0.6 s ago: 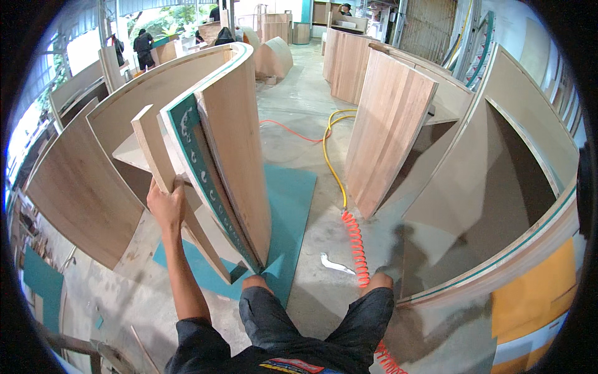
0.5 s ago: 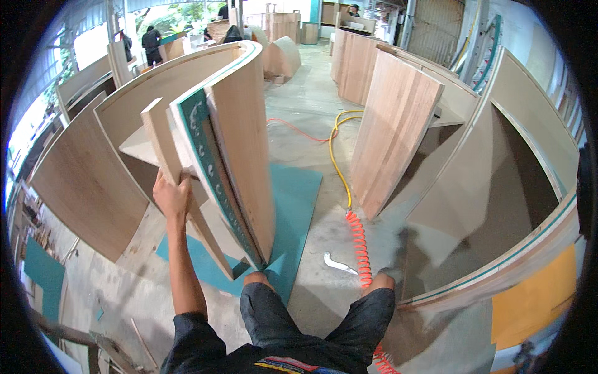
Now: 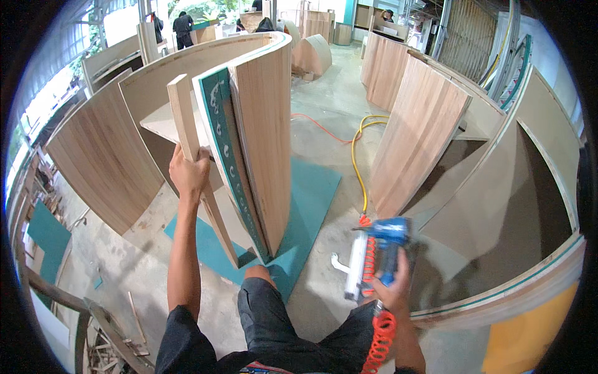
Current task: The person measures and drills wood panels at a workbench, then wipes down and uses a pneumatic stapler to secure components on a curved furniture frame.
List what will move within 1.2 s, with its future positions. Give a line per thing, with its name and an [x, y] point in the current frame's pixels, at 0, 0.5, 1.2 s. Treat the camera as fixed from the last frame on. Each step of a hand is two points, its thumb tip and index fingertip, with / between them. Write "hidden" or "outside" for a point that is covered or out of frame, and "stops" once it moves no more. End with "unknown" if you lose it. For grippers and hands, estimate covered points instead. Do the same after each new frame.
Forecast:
blue pneumatic stapler: [381, 254] [325, 271] [322, 274]
right hand: [373, 282]/[399, 251] [321, 282]/[334, 258] [318, 287]/[331, 262]

